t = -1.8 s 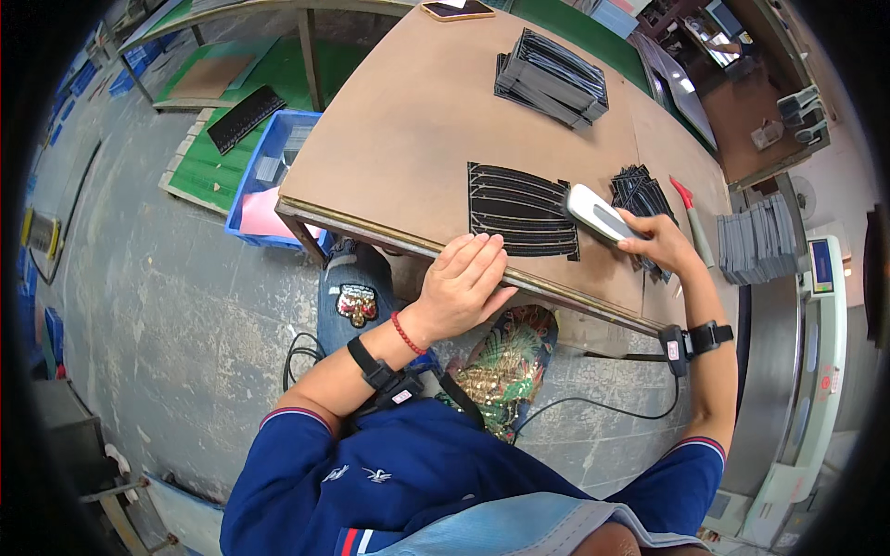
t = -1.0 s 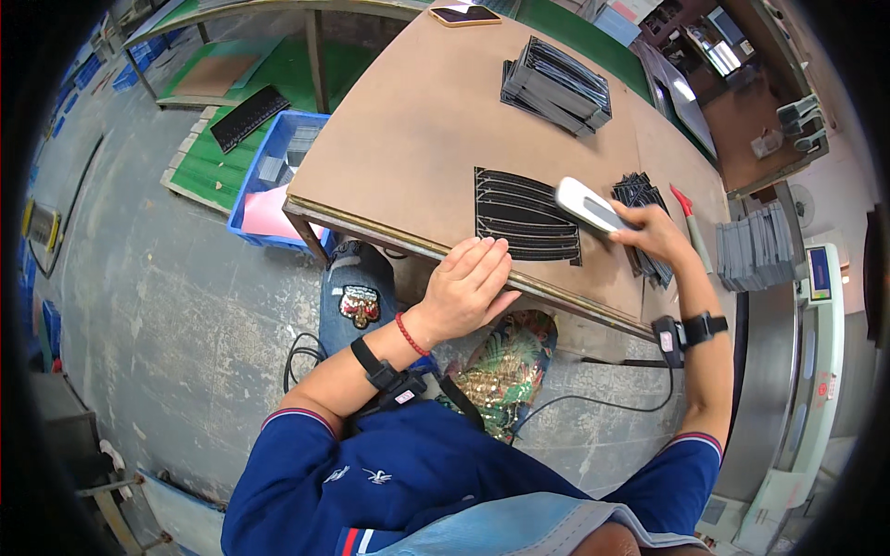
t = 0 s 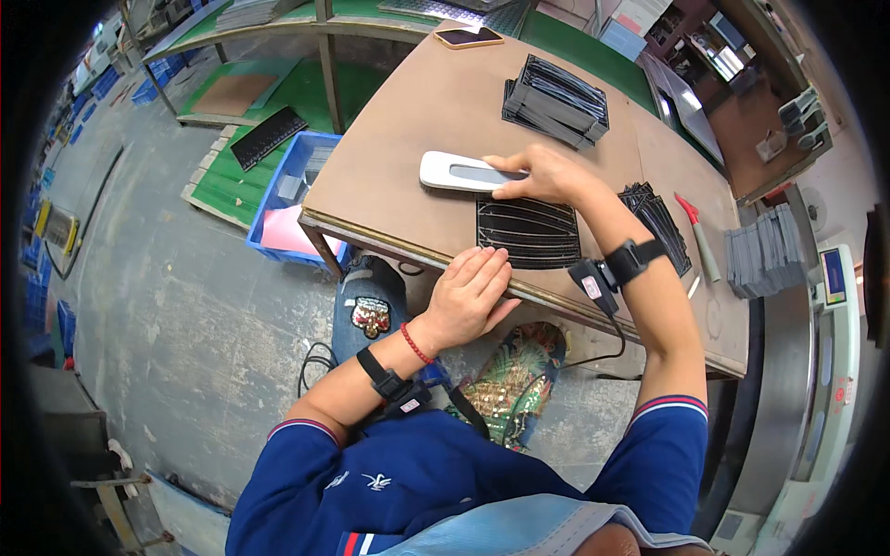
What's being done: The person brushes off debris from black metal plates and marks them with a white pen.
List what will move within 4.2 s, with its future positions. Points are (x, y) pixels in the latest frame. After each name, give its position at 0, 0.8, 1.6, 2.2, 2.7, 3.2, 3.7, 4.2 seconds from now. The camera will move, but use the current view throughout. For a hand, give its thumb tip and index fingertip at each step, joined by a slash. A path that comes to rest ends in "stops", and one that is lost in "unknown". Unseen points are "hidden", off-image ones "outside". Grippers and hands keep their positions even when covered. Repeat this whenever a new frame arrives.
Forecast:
white hand brush: (470, 174) (500, 174) (529, 187) (607, 235) (496, 174) (533, 181) (522, 226) (522, 238)
left hand: (513, 304)/(510, 270) (512, 304)/(509, 273) (511, 305)/(506, 274) (511, 307)/(507, 275) (504, 305)/(507, 273) (497, 303)/(509, 272) stops
right hand: (509, 203)/(504, 164) (530, 204)/(524, 168) (559, 221)/(557, 185) (622, 265)/(623, 232) (526, 208)/(525, 175) (550, 218)/(556, 187) (548, 260)/(550, 223) (547, 271)/(550, 232)

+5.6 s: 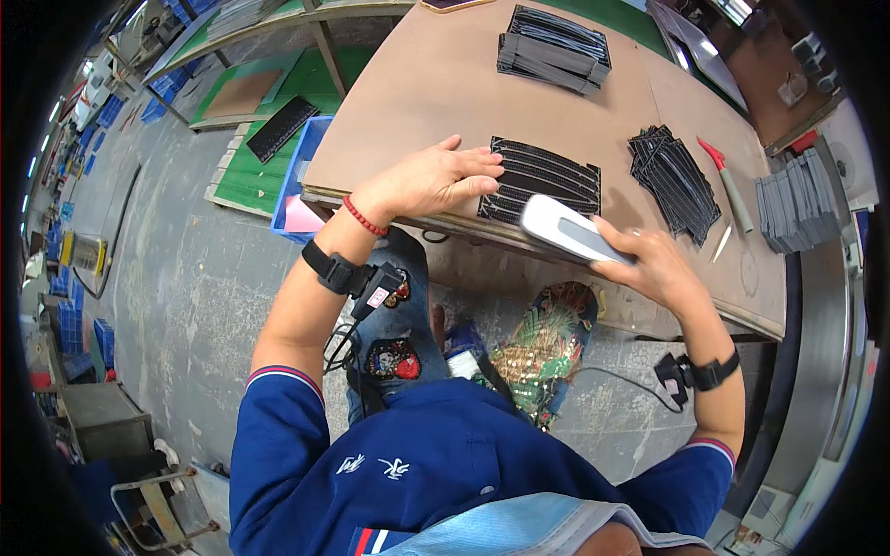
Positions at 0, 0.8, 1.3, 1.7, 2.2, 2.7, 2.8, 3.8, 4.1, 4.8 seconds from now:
white hand brush: (574, 232) (633, 242) (613, 195) (506, 190) (534, 194) (526, 181) (572, 158) (527, 125) (603, 137) (614, 153)
black plate with curved white lines: (541, 182) (542, 187) (534, 186) (532, 165) (526, 168) (524, 166) (523, 167) (520, 169) (522, 184) (527, 159)
left hand: (492, 191)/(500, 175) (487, 194)/(498, 173) (478, 254)/(492, 212) (508, 262)/(495, 206) (497, 253)/(497, 214) (496, 252)/(493, 214) unknown
right hand: (601, 272)/(597, 222) (649, 285)/(655, 240) (622, 237)/(640, 204) (538, 237)/(556, 194) (557, 247)/(574, 199) (554, 233)/(567, 188) (586, 202)/(600, 169) (548, 164)/(556, 135) (615, 174)/(627, 153) (618, 197)/(630, 178)

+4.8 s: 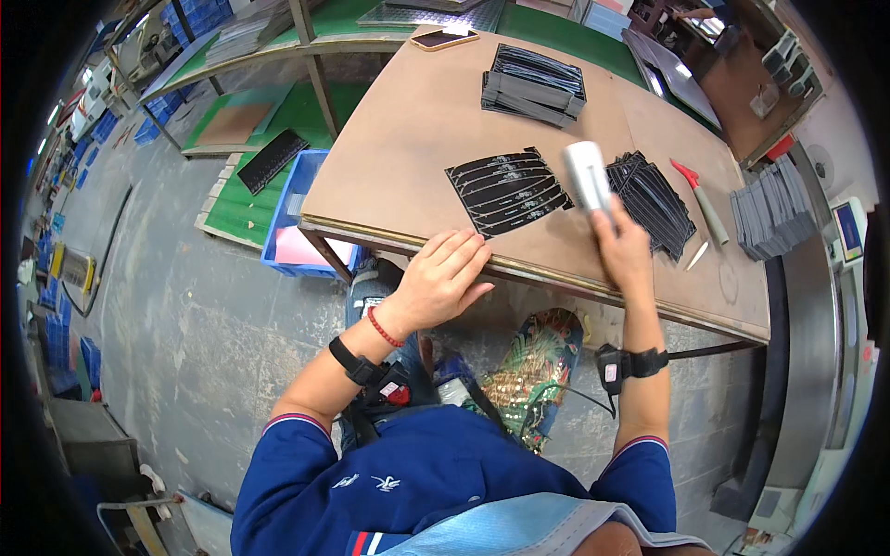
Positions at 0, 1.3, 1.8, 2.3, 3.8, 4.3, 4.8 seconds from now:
white hand brush: (590, 181) (554, 170) (486, 204) (508, 227) (530, 230) (528, 159) (547, 155)
left hand: (486, 280)/(487, 249) (502, 283)/(495, 246) (511, 285)/(496, 249) stops
right hand: (595, 222)/(606, 203) (565, 206)/(576, 187) (517, 236)/(519, 200) (531, 261)/(536, 221) (553, 266)/(559, 226) (544, 191)/(557, 169) (561, 182)/(571, 168)

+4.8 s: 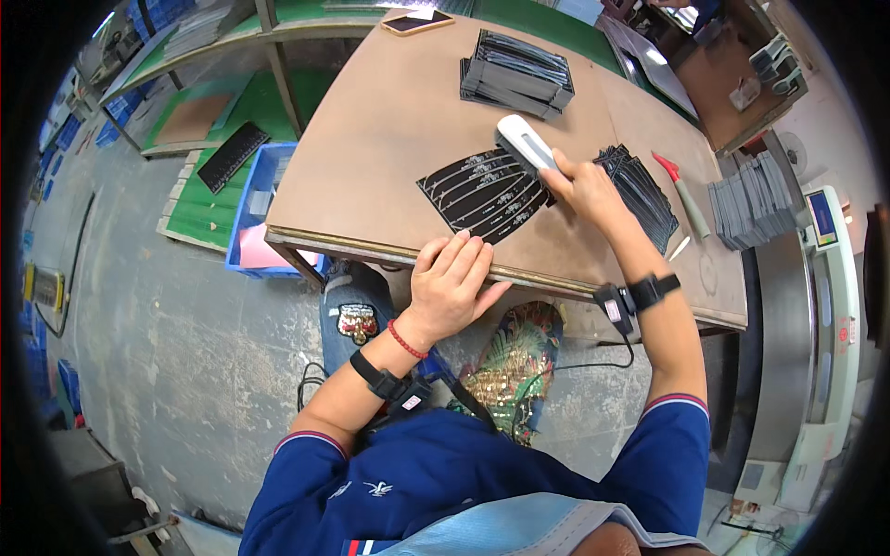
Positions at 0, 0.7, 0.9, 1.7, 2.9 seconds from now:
white hand brush: (530, 149) (569, 165) (520, 167) (501, 153) (563, 155)
right hand: (545, 178)/(554, 162) (580, 198)/(593, 180) (535, 209)/(549, 191) (521, 187)/(531, 168) (572, 186)/(587, 164)

